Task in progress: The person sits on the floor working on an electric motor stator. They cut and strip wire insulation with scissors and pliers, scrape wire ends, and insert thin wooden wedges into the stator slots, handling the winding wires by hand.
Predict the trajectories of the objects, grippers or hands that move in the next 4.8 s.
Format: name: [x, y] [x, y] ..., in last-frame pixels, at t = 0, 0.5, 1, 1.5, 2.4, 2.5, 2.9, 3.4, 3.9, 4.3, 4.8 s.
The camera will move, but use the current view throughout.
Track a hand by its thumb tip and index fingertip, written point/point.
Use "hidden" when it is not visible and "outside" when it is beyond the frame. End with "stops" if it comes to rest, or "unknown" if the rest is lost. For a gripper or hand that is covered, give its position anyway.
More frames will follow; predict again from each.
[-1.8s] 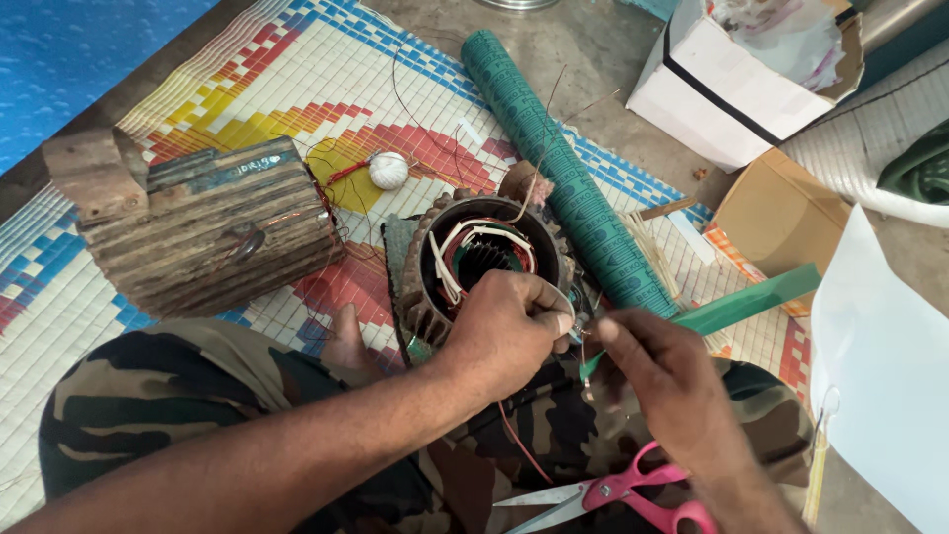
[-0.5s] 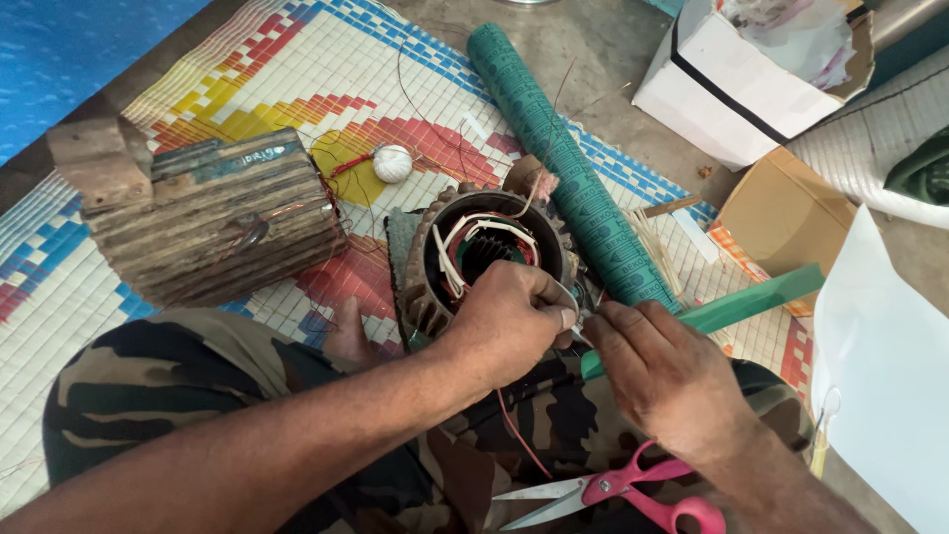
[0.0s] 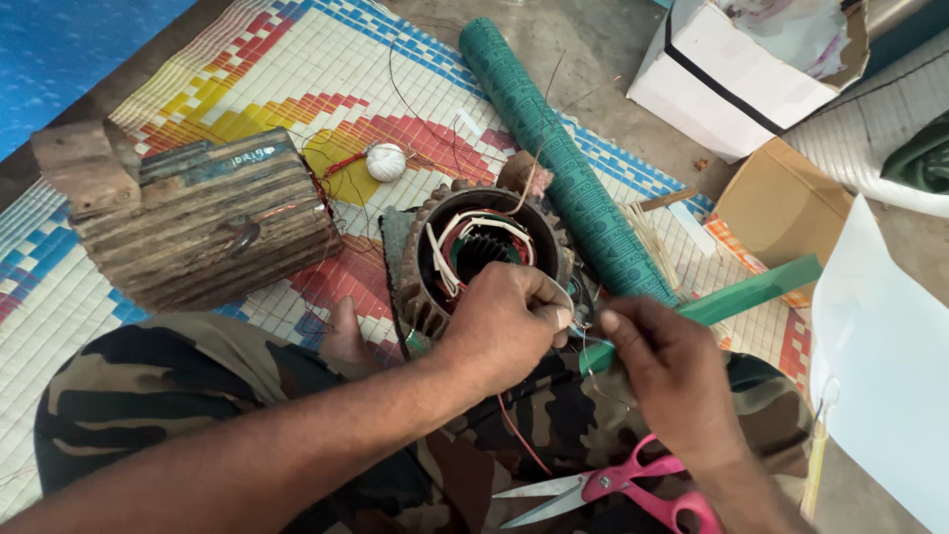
pink-handled scissors: [608, 481] [608, 481] [608, 481] [608, 481] [608, 481] [608, 481] [600, 473] [724, 444] [590, 399] [583, 386] [582, 396]
left hand: [567, 311]/[565, 318] [563, 310]/[564, 314] [568, 306]/[567, 316] [563, 311]/[562, 317] [562, 309]/[560, 319] [559, 308]/[555, 315] [561, 335]/[566, 300] [563, 314]/[552, 280] [552, 315]/[545, 320] stops
right hand: [610, 324]/[606, 315] [585, 331]/[579, 328] [619, 366]/[593, 314] [584, 344]/[572, 330] [692, 316]/[669, 339] [740, 333]/[716, 359] [670, 496]/[633, 437] [758, 529]/[747, 459] [564, 482]/[592, 442] [556, 464]/[572, 449] [555, 477]/[571, 451]

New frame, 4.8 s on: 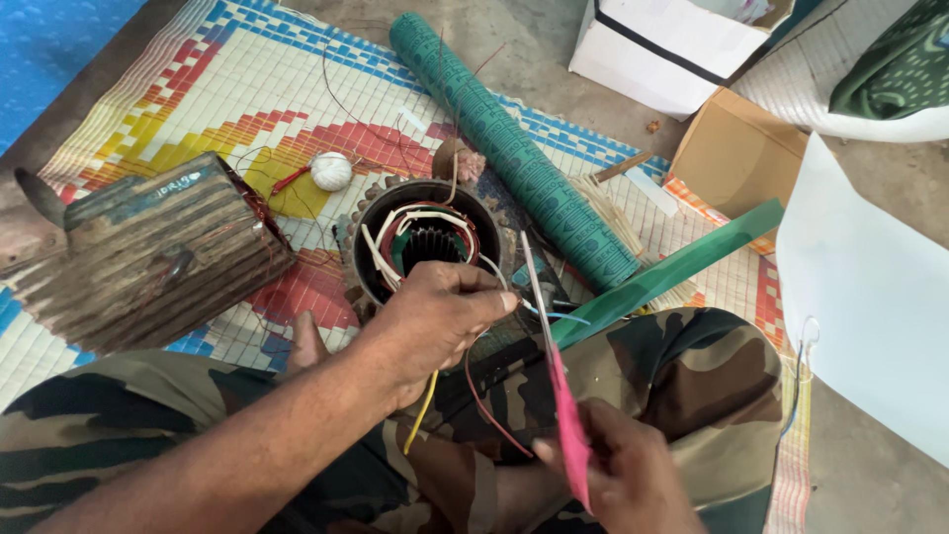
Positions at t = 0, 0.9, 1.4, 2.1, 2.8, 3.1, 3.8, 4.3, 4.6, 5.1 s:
pink-handled scissors: [559, 374] [569, 435] stops
red-handled pliers: hidden [552, 244] [574, 259] [635, 309] [604, 315] [596, 341] [603, 335] [575, 380] [599, 355] [603, 347]
green printed paper roll: [513, 153] [550, 139] [525, 161] stops
green plastic strip: [667, 273] [667, 273] [719, 244] [703, 257] stops
yellow lead wire: [423, 408] [416, 390] [426, 385] [416, 391] [427, 392] [444, 397] stops
left hand: [512, 299]/[510, 308] [510, 290]/[502, 307] [500, 275]/[507, 300] [510, 284]/[508, 301] [507, 283]/[503, 304] [508, 280]/[507, 291] stops
right hand: [548, 458]/[562, 430] [563, 264]/[576, 251] [586, 265]/[600, 248] [665, 376]/[642, 325] [683, 388]/[657, 319] [624, 401]/[633, 356] [630, 407]/[629, 344] [646, 437]/[592, 424] [611, 424]/[609, 368] [628, 414]/[629, 363]

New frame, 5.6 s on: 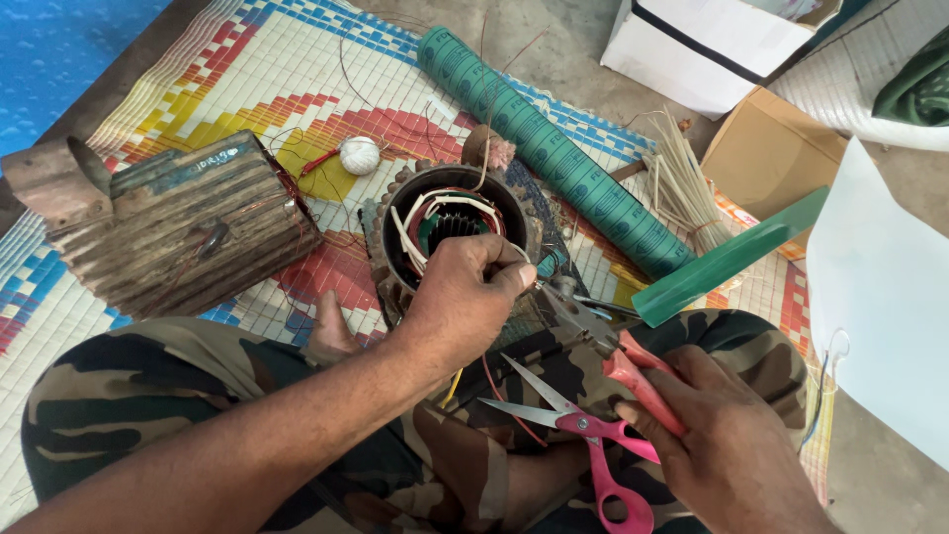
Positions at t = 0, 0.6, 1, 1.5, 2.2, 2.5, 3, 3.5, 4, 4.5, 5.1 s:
red-handled pliers: [614, 350] [625, 343] [628, 335] [593, 318] [629, 317] [683, 288] [631, 320] [607, 372] [627, 255] [569, 247] [569, 247]
bundle of cream sleeve sticks: [685, 190] [685, 190] [685, 190] [685, 190] [685, 190] [685, 190] [685, 190] [685, 190] [685, 190] [677, 176] [751, 203]
yellow lead wire: [452, 387] [449, 390] [531, 261] [515, 298] [494, 346] [486, 365] [430, 389] [435, 396] hidden hidden [483, 357]
left hand: [534, 273]/[529, 278] [539, 275]/[529, 287] [550, 268]/[542, 246] [559, 278]/[557, 265] [555, 285]/[550, 275] [532, 273]/[522, 277] [527, 290]/[509, 319] [527, 287]/[509, 306] [519, 291]/[491, 291] [498, 276]/[473, 286] [522, 251]/[500, 229]
right hand: [628, 416]/[631, 363] [654, 400]/[620, 408] [649, 398]/[597, 419] [586, 379]/[554, 387] [597, 364]/[618, 377] [660, 365]/[668, 335] [672, 409]/[645, 340] [620, 430]/[627, 448] [600, 295]/[621, 286] [669, 218]/[695, 208] [764, 207]/[709, 190]

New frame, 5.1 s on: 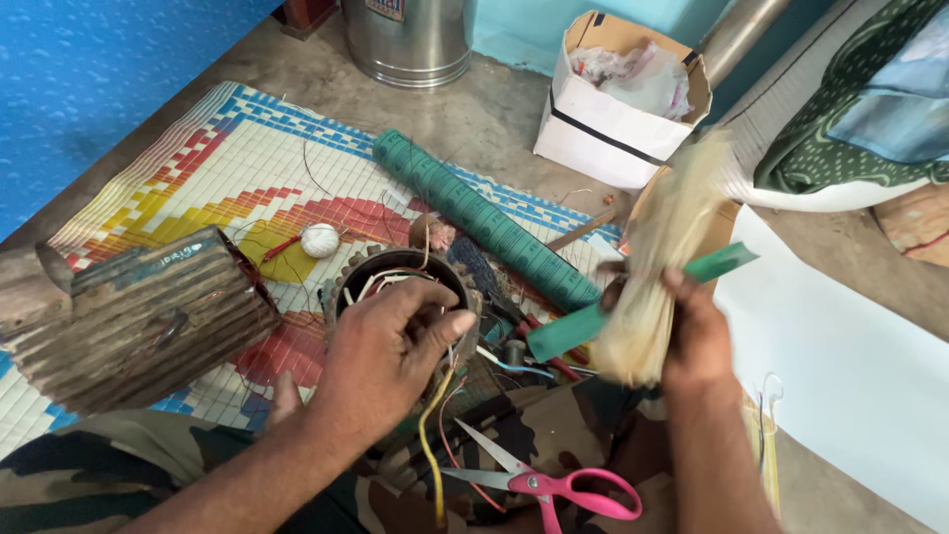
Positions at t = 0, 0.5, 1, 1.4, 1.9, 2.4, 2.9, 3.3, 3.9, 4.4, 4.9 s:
bundle of cream sleeve sticks: [660, 267] [572, 376] [565, 370] [571, 373] [554, 377] [539, 378] [596, 347] [579, 349] [606, 285] [563, 319] [563, 319]
single cream sleeve stick: hidden hidden hidden hidden hidden hidden [545, 460] [517, 495] [505, 405] [453, 378] [432, 347]
yellow lead wire: [429, 423] [448, 374] stops
left hand: [467, 321]/[448, 302] [499, 365]/[492, 348] [539, 427]/[528, 422] [557, 464]/[551, 469] [544, 431]/[542, 443] [521, 449]/[499, 442] [528, 497]/[518, 482] [539, 439]/[515, 432] [513, 413]/[507, 416] [494, 385]/[500, 380] [467, 354]/[472, 350]
right hand: [673, 269]/[631, 256] [608, 346]/[525, 332] [606, 357]/[530, 337] [591, 337]/[505, 321] [593, 353]/[504, 324] [565, 358]/[539, 338] [630, 323]/[583, 328] [593, 333]/[567, 326] [639, 262]/[628, 271] [573, 521]/[580, 490] unknown

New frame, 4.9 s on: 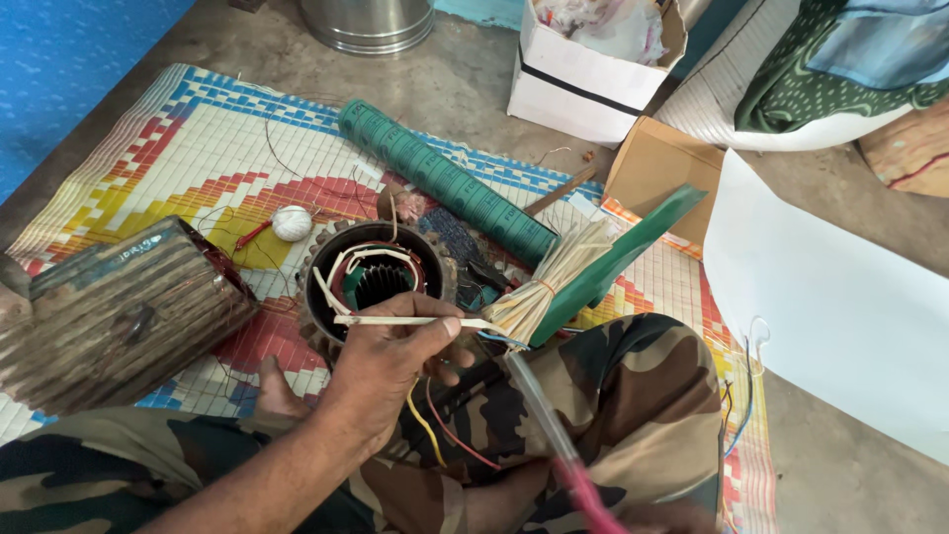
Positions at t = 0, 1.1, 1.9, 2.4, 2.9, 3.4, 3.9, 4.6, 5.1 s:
pink-handled scissors: hidden [534, 271] [464, 267] stops
single cream sleeve stick: [415, 320] [441, 293] [589, 339] [614, 333] [609, 347] [620, 358] [653, 344] [658, 320] [626, 320]
yellow lead wire: [421, 420] [421, 420] [410, 351] [495, 371] [491, 384] [404, 343] [491, 364] [488, 360] [485, 342]
left hand: [450, 324]/[457, 319] [457, 325]/[444, 333] [475, 438]/[472, 436] [504, 388]/[512, 368] [510, 398]/[516, 322] [522, 403]/[521, 316] [501, 377]/[508, 353] [515, 380]/[524, 347] [508, 341]/[518, 321]

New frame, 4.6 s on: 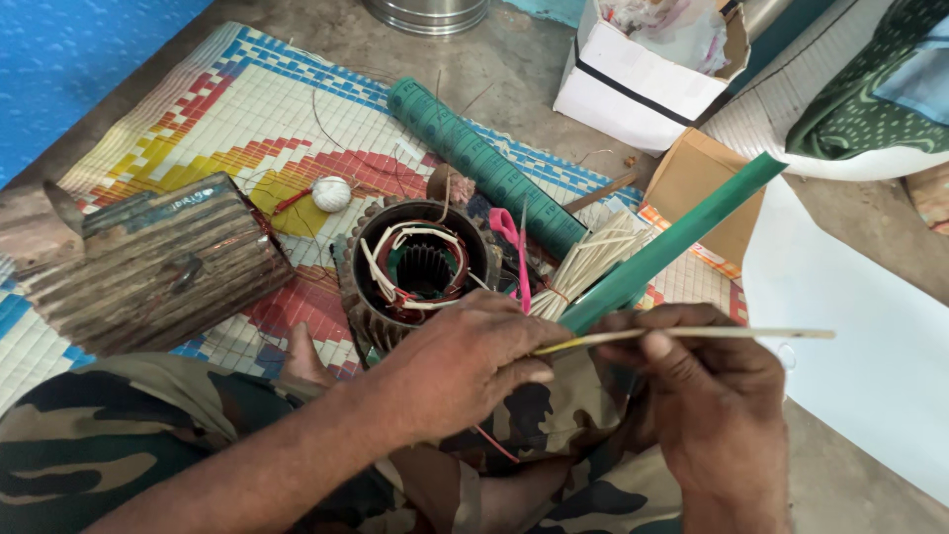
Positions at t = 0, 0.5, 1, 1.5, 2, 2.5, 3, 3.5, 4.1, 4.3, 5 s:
single cream sleeve stick: [700, 332] [662, 329] [673, 325] [652, 310] [638, 304] [642, 296] [598, 304] [635, 296] [623, 301] [599, 306] [538, 277]
yellow lead wire: [558, 347] [549, 330] [555, 321] [544, 319] hidden hidden hidden hidden hidden hidden hidden
left hand: [547, 374]/[560, 343] [542, 336]/[556, 316] [528, 331]/[542, 313] [529, 324]/[536, 308] [533, 328]/[535, 315] [528, 319]/[530, 304] [533, 329]/[535, 302] [516, 308]/[521, 298] [513, 324]/[519, 309] [510, 327]/[512, 312] [519, 299]/[526, 248]
right hand: [650, 339]/[637, 321] [612, 318]/[604, 321] [628, 322]/[618, 304] [603, 309]/[601, 299] [581, 307]/[574, 290] [626, 292]/[614, 269] [596, 296]/[587, 291] [609, 296]/[605, 279] [652, 291]/[626, 261] [603, 297]/[585, 268] [535, 302]/[531, 292]

